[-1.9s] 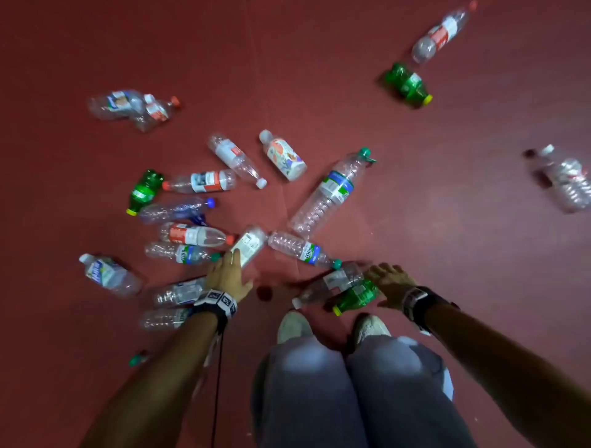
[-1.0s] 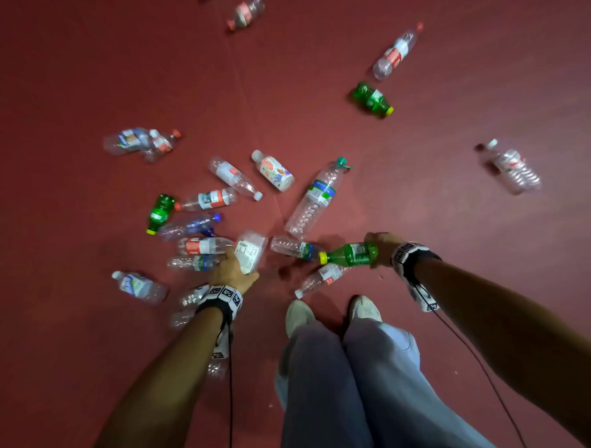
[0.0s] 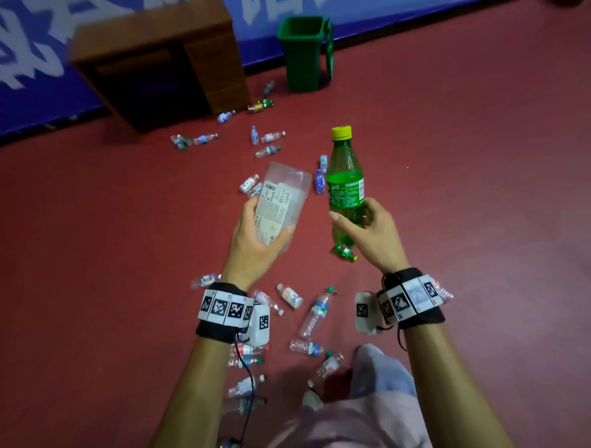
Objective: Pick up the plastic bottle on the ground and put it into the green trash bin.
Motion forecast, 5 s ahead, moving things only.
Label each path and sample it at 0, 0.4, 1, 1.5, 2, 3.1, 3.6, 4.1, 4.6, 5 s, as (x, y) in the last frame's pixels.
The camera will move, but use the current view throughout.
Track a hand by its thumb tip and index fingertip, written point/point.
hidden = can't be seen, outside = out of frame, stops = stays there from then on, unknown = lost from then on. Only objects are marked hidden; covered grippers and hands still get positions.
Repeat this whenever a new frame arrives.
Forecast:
clear square bottle with white label: (280, 203) (294, 151) (291, 100) (267, 59) (270, 34) outside outside (280, 16) (298, 64) (298, 67)
green soda bottle with yellow cap: (345, 187) (382, 102) (356, 34) outside outside outside outside outside (307, 26) hidden
left hand: (289, 228)/(264, 198) (327, 138)/(303, 116) (323, 61)/(305, 46) (274, 15)/(261, 6) outside outside outside outside (290, 22)/(289, 21) (290, 10)/(289, 11)
right hand: (334, 214)/(344, 207) (372, 124)/(380, 117) (351, 52)/(359, 45) outside outside outside outside outside (305, 25)/(311, 28) (300, 12)/(308, 16)

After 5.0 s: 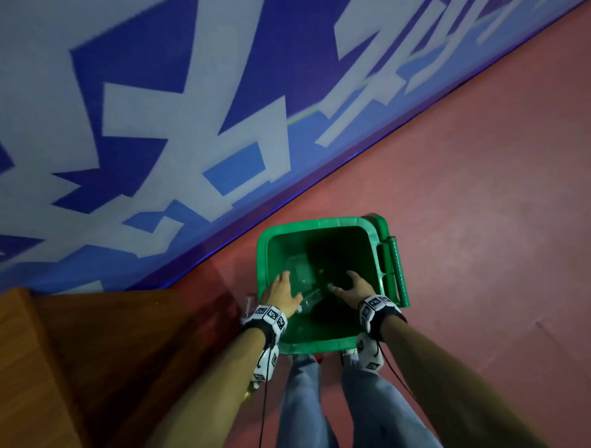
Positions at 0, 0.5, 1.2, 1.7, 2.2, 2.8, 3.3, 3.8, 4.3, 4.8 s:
bottle with red and yellow label: (237, 402) (237, 402) (237, 402) (237, 402) (237, 402) (237, 402) (232, 405) (227, 407) outside outside
clear bottle with green cap and blue-green label: (249, 307) (249, 307) (249, 307) (249, 307) (249, 307) (249, 307) (245, 322) (247, 331) (229, 387) outside
left hand: (300, 292)/(288, 272) (207, 297)/(177, 266) outside outside outside (250, 416)/(226, 416) unknown
right hand: (332, 289)/(348, 271) (266, 249)/(277, 208) outside outside (267, 431)/(254, 399) (264, 346)/(253, 333) (242, 322)/(241, 318) (247, 329)/(242, 321) (240, 392)/(236, 374) outside

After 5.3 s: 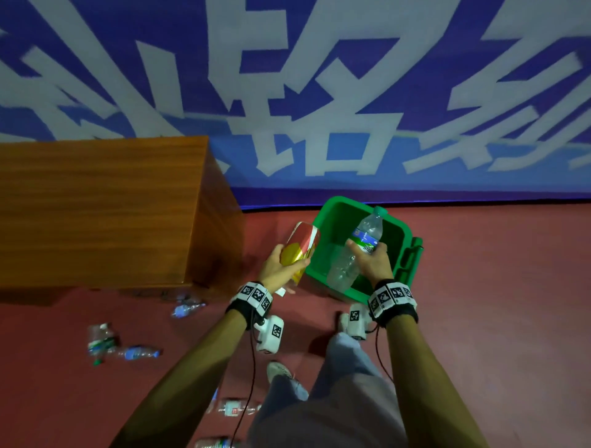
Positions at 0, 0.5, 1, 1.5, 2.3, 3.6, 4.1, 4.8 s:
bottle with red and yellow label: (296, 251) (325, 237) (338, 248) stops
clear bottle with green cap and blue-green label: (358, 248) (385, 224) (370, 245) hidden hidden hidden hidden hidden
clear bottle with blue cap and blue label: (212, 400) (212, 400) (212, 400) (212, 400) (212, 400) (209, 384) (147, 390) (164, 236)
green soda bottle with yellow cap: (258, 300) (258, 300) (258, 300) (258, 300) (258, 300) (255, 313) (195, 317) (203, 202)
left hand: (311, 260)/(293, 251) (347, 229)/(325, 221) (292, 192)/(293, 188) (83, 406)/(77, 398) outside (210, 397)/(200, 400) (151, 407)/(131, 413) (180, 262)/(157, 251)
right hand: (347, 241)/(363, 246) (384, 212)/(389, 224) (350, 144)/(349, 148) (129, 319)/(128, 296) (197, 331)/(192, 310) (253, 316)/(245, 309) (190, 335)/(191, 319) (192, 217)/(195, 195)

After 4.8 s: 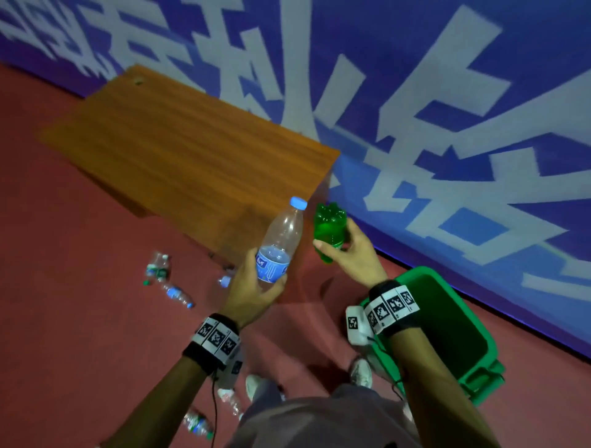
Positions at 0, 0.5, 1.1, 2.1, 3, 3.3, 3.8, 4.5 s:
clear bottle with blue cap and blue label: (280, 243) (480, 233) (438, 311) (467, 324) hidden hidden hidden hidden
green soda bottle with yellow cap: (330, 231) (532, 237) (481, 353) (487, 343) hidden hidden hidden hidden
left hand: (285, 278)/(270, 256) (471, 263)/(454, 239) (438, 331)/(421, 314) (444, 296)/(432, 283) outside outside (18, 365)/(9, 368) (48, 239)/(51, 234)
right hand: (317, 244)/(327, 223) (516, 247)/(530, 237) (483, 342)/(498, 355) (478, 288)/(482, 283) (174, 415)/(169, 377) (164, 382)/(159, 351) (133, 276)/(142, 254) unknown

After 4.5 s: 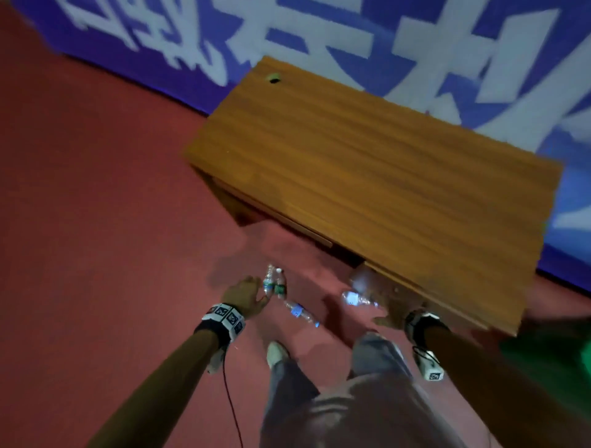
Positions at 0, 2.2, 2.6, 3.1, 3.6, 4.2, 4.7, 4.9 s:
clear bottle with blue cap and blue label: (302, 313) (293, 294) (326, 308) (452, 333) outside outside outside outside
clear bottle with purple-lettered pale blue label: (357, 299) (360, 308) (392, 326) (530, 379) outside outside outside outside
left hand: (267, 296)/(259, 284) (284, 306)/(275, 294) (317, 326)/(298, 318) (427, 352)/(406, 332) outside/(588, 348) outside outside outside

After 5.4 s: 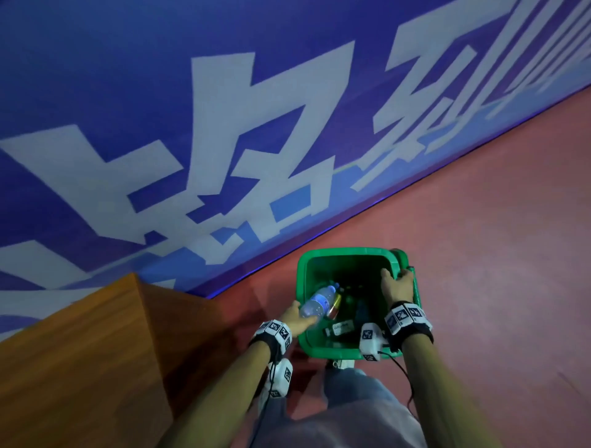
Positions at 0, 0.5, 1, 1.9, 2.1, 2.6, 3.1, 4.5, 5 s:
left hand: (318, 318)/(302, 309) (265, 280)/(255, 267) outside outside outside outside outside unknown
right hand: (384, 272)/(400, 274) (310, 247)/(322, 238) outside/(28, 413) outside outside outside outside unknown

